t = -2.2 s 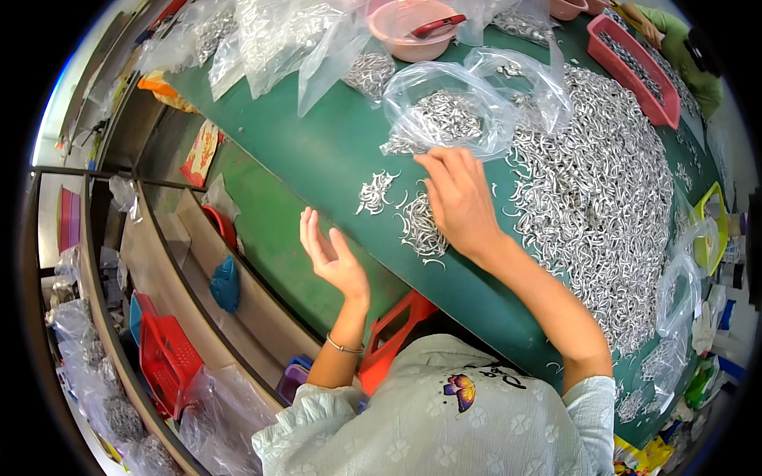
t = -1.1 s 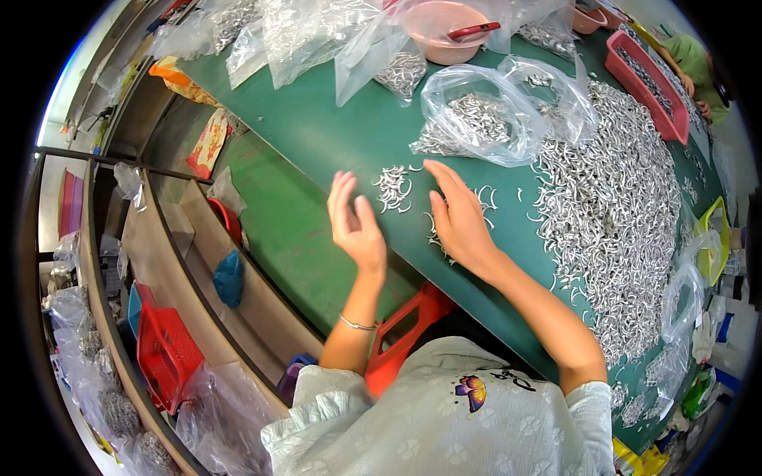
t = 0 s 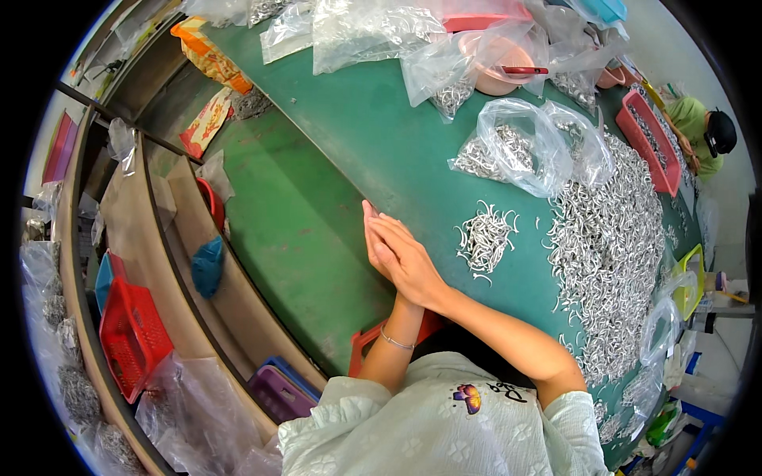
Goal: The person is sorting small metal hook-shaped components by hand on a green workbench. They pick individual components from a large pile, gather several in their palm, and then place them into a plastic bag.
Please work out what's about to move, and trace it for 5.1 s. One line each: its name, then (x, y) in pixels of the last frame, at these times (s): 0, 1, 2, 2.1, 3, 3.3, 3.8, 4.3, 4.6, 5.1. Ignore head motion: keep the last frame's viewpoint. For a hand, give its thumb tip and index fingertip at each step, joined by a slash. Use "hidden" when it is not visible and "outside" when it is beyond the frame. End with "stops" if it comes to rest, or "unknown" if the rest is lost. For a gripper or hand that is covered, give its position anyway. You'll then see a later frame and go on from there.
bunch of curved metal hooks: (486, 239) (486, 239) (486, 239) (486, 239) (469, 245) (467, 251) (456, 273) (444, 272) stops
left hand: (373, 235)/(365, 215) (365, 254)/(363, 241) (496, 125)/(487, 109) (481, 170)/(478, 137) (413, 269)/(389, 246) (428, 276)/(401, 249) (438, 282)/(412, 255) (440, 280)/(414, 251) (437, 277)/(414, 248) (433, 266)/(412, 241)
right hand: (378, 247)/(369, 223) (450, 256)/(416, 261) (540, 264)/(520, 258) (527, 254)/(518, 238) (450, 262)/(459, 221) (459, 259)/(460, 229) (457, 274)/(455, 250) (453, 273)/(444, 251) (447, 277)/(437, 256) (458, 258)/(433, 255)

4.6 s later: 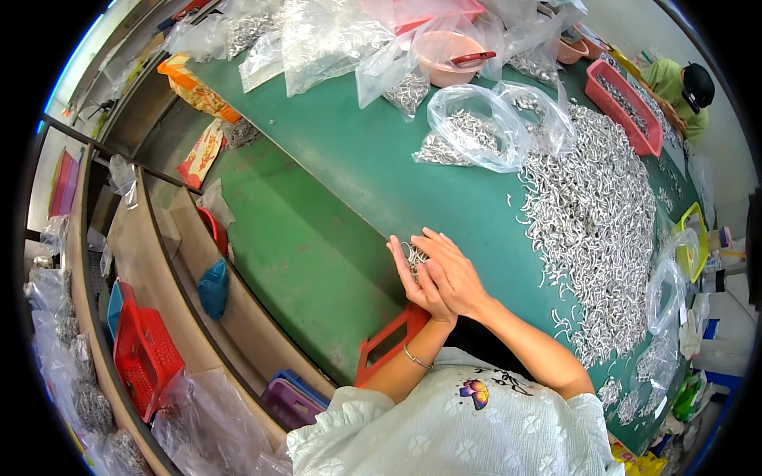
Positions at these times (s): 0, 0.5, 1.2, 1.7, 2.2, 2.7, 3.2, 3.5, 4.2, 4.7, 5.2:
bunch of curved metal hooks: (416, 259) (419, 260) (442, 241) (443, 221) (439, 209) (425, 202) (403, 200) (395, 202) (413, 202) (418, 198) (418, 198)
left hand: (417, 264)/(394, 241) (413, 255)/(391, 235) (424, 226)/(413, 205) (426, 201)/(433, 183) (421, 187)/(431, 175) (405, 180)/(411, 168) (382, 180)/(388, 168) (374, 182)/(380, 169) (391, 182)/(397, 169) (397, 176)/(403, 165) (397, 175)/(403, 164)
right hand: (427, 263)/(416, 246) (433, 243)/(412, 245) (447, 214)/(423, 216) (427, 220)/(427, 193) (464, 210)/(454, 179) (465, 206)/(468, 185) (446, 209)/(450, 204) (429, 241)/(435, 218) (454, 187)/(456, 184) (450, 228)/(461, 222) (464, 229)/(466, 225)

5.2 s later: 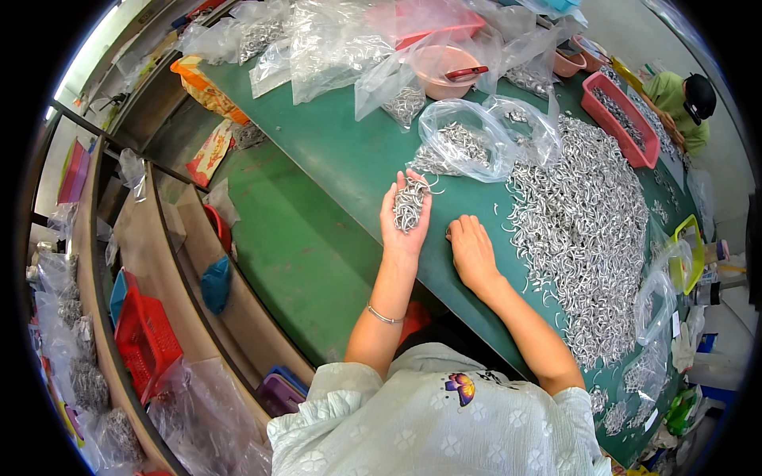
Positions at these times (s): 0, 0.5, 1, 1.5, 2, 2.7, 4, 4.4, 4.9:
bunch of curved metal hooks: (410, 205) (411, 200) (384, 174) (401, 105) (381, 71) hidden hidden hidden hidden
small clear bag of metal parts: (404, 102) (404, 102) (404, 102) (381, 83) (389, 87) (399, 94) stops
left hand: (391, 183)/(397, 172) (395, 176)/(403, 166) (366, 149)/(371, 138) (382, 86)/(391, 73) (374, 47)/(387, 47) (376, 30)/(367, 39) (369, 21)/(374, 21) (366, 12)/(369, 14) outside/(355, 6)
right hand: (453, 235)/(454, 232) (419, 172)/(420, 166) (420, 93)/(412, 75) (416, 124)/(397, 95) (412, 113)/(415, 111) (514, 328)/(517, 323) (520, 331)/(518, 329) stops

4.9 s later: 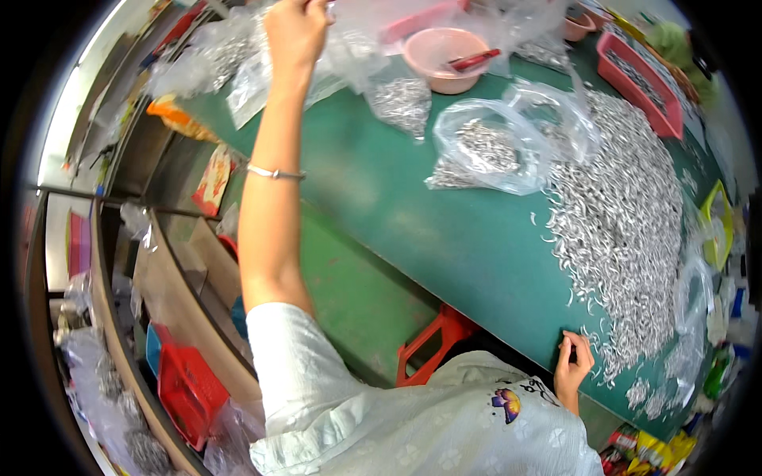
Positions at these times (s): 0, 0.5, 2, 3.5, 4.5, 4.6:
small cluster of metal parts: (637, 393) (637, 393) (621, 387) (621, 392) (597, 399) (589, 401)
left hand: outside/(319, 5) (502, 236)/(511, 213) (605, 392)/(599, 407) (604, 387)/(597, 404) (599, 380)/(608, 395) (601, 381)/(607, 396)
right hand: (566, 338)/(564, 334) (562, 342)/(565, 337) (608, 393)/(621, 377) (610, 390)/(628, 372) (586, 409)/(601, 395) (584, 411)/(599, 396)

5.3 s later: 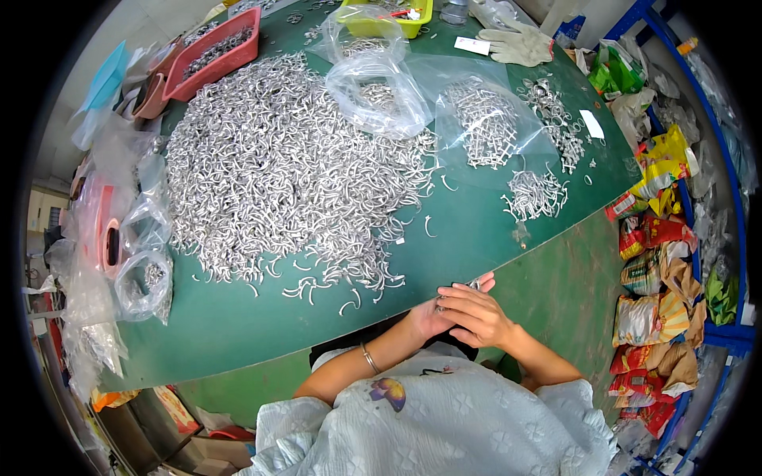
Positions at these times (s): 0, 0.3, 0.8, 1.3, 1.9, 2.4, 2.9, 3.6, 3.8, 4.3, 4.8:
small cluster of metal parts: (444, 308) (453, 313) (390, 170) hidden hidden hidden hidden hidden hidden hidden hidden
bunch of silver metal hooks: (535, 194) (535, 194) (535, 194) (535, 194) (535, 194) (526, 197) (525, 197) (524, 203) (522, 206) (520, 220) (522, 233)
left hand: (442, 272)/(471, 272) (456, 290)/(474, 291) (388, 149)/(402, 139) (360, 63)/(368, 61) (484, 308)/(495, 306) (497, 281)/(506, 277) (514, 263)/(524, 261) (511, 241)/(534, 245) (512, 234)/(532, 231) (513, 233)/(533, 229) (512, 240)/(537, 238)
right hand: (448, 330)/(443, 311) (477, 285)/(471, 275) (490, 241)/(488, 228) (478, 240)/(480, 228) (543, 193)/(553, 174) (523, 186)/(518, 165) (516, 202)/(513, 175) (532, 203)/(526, 187) (533, 212)/(527, 198) (529, 239)/(526, 230) (530, 263)/(528, 256)

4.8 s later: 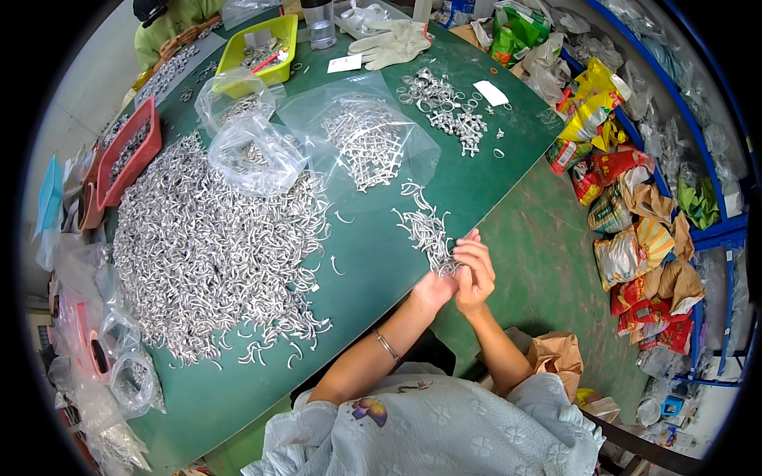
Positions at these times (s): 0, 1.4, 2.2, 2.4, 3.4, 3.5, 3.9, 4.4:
bunch of silver metal hooks: (432, 239) (437, 254) (430, 272) (429, 284) (449, 309) (454, 310) (435, 308) hidden
left hand: (441, 241)/(466, 230) (435, 245)/(464, 233) (431, 248)/(458, 235) (430, 252)/(457, 240) (452, 262)/(469, 256) (459, 264)/(475, 257) (436, 247)/(456, 237) (339, 221)/(358, 207)
right hand: (460, 261)/(455, 255) (443, 277)/(448, 265) (423, 275)/(422, 257) (424, 282)/(424, 274) (432, 299)/(436, 290) (436, 299)/(440, 292) (431, 280)/(429, 276) (341, 236)/(321, 222)

